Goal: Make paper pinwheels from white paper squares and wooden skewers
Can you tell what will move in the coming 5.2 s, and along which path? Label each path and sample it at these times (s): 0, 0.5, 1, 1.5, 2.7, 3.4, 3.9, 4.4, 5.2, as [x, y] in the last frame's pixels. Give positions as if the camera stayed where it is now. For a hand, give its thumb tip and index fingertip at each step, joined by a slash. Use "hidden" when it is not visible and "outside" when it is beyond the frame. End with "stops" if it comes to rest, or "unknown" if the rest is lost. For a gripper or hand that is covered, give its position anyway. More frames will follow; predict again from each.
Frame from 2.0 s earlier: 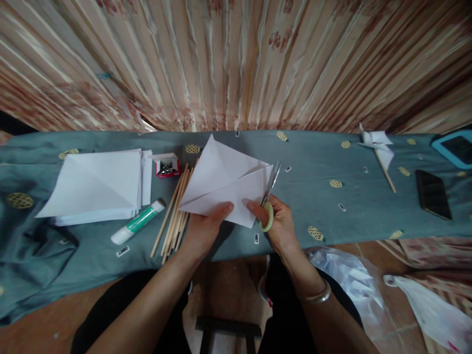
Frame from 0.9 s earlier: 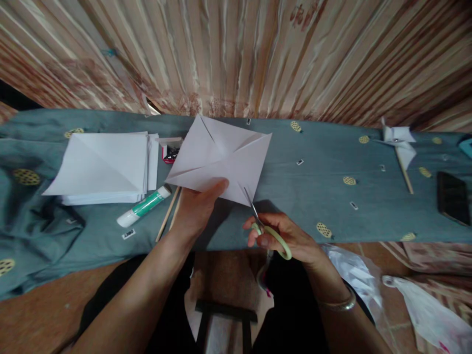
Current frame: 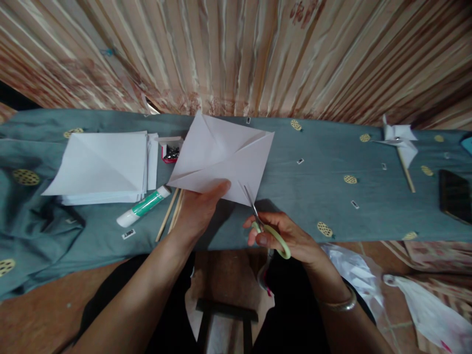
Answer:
white paper square with diagonal cuts: [223, 158] [222, 158] [222, 159] [221, 158] [220, 156] [220, 157] [224, 160] [235, 167] [236, 169]
left hand: [230, 181]/[220, 165] [229, 181]/[220, 164] [229, 179]/[218, 160] [228, 179]/[218, 161] [229, 179]/[220, 162] [230, 180]/[219, 165] [231, 182]/[221, 165] [240, 189]/[230, 173] [241, 192]/[231, 174]

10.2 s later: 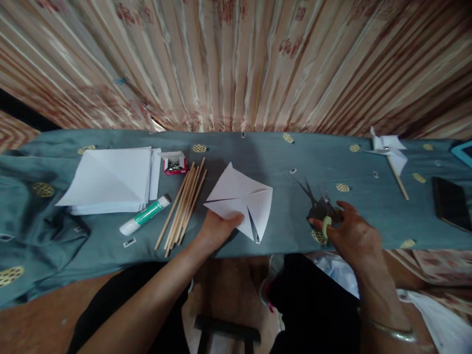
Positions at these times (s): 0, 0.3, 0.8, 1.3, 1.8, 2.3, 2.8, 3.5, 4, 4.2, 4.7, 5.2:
green-handled scissors: [317, 206] [325, 204] [330, 201] stops
green and white glue stick: [148, 213] [148, 213] [148, 213] [148, 213] [148, 213] [148, 213] [148, 213] [148, 213] [149, 211] [152, 211] [225, 222] [250, 214]
translucent white glue cap: [128, 228] [128, 228] [128, 228] [128, 228] [128, 228] [128, 228] [128, 228] [128, 228] hidden hidden hidden [231, 218]
left hand: [244, 215]/[239, 205] [242, 213]/[232, 189] [239, 221]/[248, 211] [241, 225]/[246, 210] [241, 223]/[246, 210] [241, 222]/[246, 210] [242, 225]/[247, 212] [231, 213]/[237, 199] [159, 211]/[161, 200] [156, 212]/[160, 201] [226, 224]/[233, 211] [240, 222]/[238, 212]
right hand: [314, 216]/[337, 203] [320, 216]/[346, 200] [331, 208]/[343, 200] [280, 195]/[292, 179] [253, 193]/[260, 174] [269, 187]/[273, 173] [270, 189]/[281, 172] [252, 183]/[252, 175] [262, 189]/[262, 180] [275, 190]/[274, 182] [231, 223]/[230, 205] [260, 208]/[256, 201]

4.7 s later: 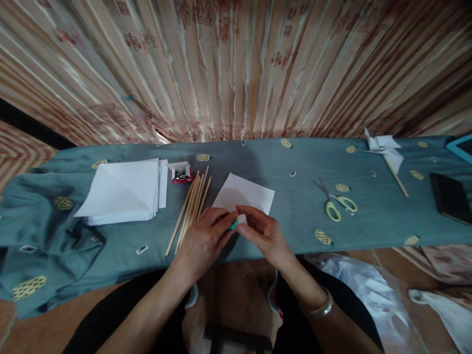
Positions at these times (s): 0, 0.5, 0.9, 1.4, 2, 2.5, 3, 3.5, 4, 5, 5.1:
green and white glue stick: [232, 225] [255, 216] [264, 205] [264, 202] [262, 196] [254, 201] [254, 198] [254, 205] stops
left hand: [233, 227]/[239, 214] [245, 225]/[244, 216] [245, 219]/[245, 212] [233, 217]/[242, 211] [240, 229]/[250, 223] [242, 234]/[255, 222] [243, 234]/[251, 224] stops
right hand: [238, 226]/[235, 209] [264, 210]/[260, 204] [270, 202]/[269, 206] [270, 196]/[268, 203] [258, 199]/[261, 194] [248, 206]/[248, 197] [247, 203]/[249, 195] [248, 211]/[247, 200] stops

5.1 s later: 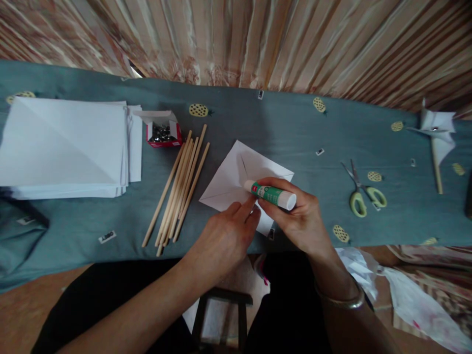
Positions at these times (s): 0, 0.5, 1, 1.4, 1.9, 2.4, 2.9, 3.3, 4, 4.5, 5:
green and white glue stick: [270, 194] [271, 190] [277, 178] [270, 181] [266, 183] [266, 181] [267, 182] [273, 194] [289, 193] [286, 194] [283, 196]
translucent white glue cap: hidden hidden hidden hidden hidden hidden hidden hidden [232, 194] [240, 197] [242, 197]
left hand: [248, 225]/[257, 215] [247, 225]/[255, 218] [230, 204]/[237, 196] [231, 205]/[238, 197] [232, 205]/[238, 198] [232, 206]/[237, 198] [233, 205]/[238, 198] [234, 204]/[237, 197] [232, 192]/[242, 172] [248, 208]/[248, 184] [249, 212]/[249, 183]
right hand: [260, 201]/[258, 184] [260, 198]/[260, 181] [265, 183]/[267, 177] [257, 187]/[260, 180] [254, 193]/[252, 183] [253, 190]/[255, 186] [252, 192]/[257, 188] [260, 203]/[256, 186] [298, 192]/[285, 186] [294, 197]/[292, 191] [289, 195]/[283, 190]

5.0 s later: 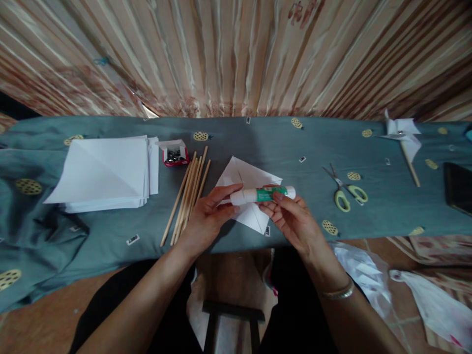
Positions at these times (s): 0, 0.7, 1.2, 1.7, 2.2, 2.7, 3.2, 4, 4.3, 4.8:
green and white glue stick: [269, 195] [257, 202] [240, 212] [168, 183] [158, 195] stops
translucent white glue cap: [237, 198] [235, 204] [218, 219] [146, 197] [144, 204] [143, 211] stops
left hand: [243, 209]/[243, 187] [242, 214]/[241, 195] [234, 223]/[234, 208] [165, 194]/[158, 182] [154, 202]/[152, 190] [241, 230]/[247, 214] [244, 221]/[247, 214] [241, 212]/[243, 216] stops
right hand: [272, 193]/[269, 190] [259, 199]/[259, 199] [240, 209]/[240, 209] [268, 198]/[263, 193] [277, 215]/[272, 207] [275, 222]/[262, 205] [276, 221]/[263, 206] [263, 225]/[251, 208] [262, 224]/[250, 205] [260, 223]/[248, 203]

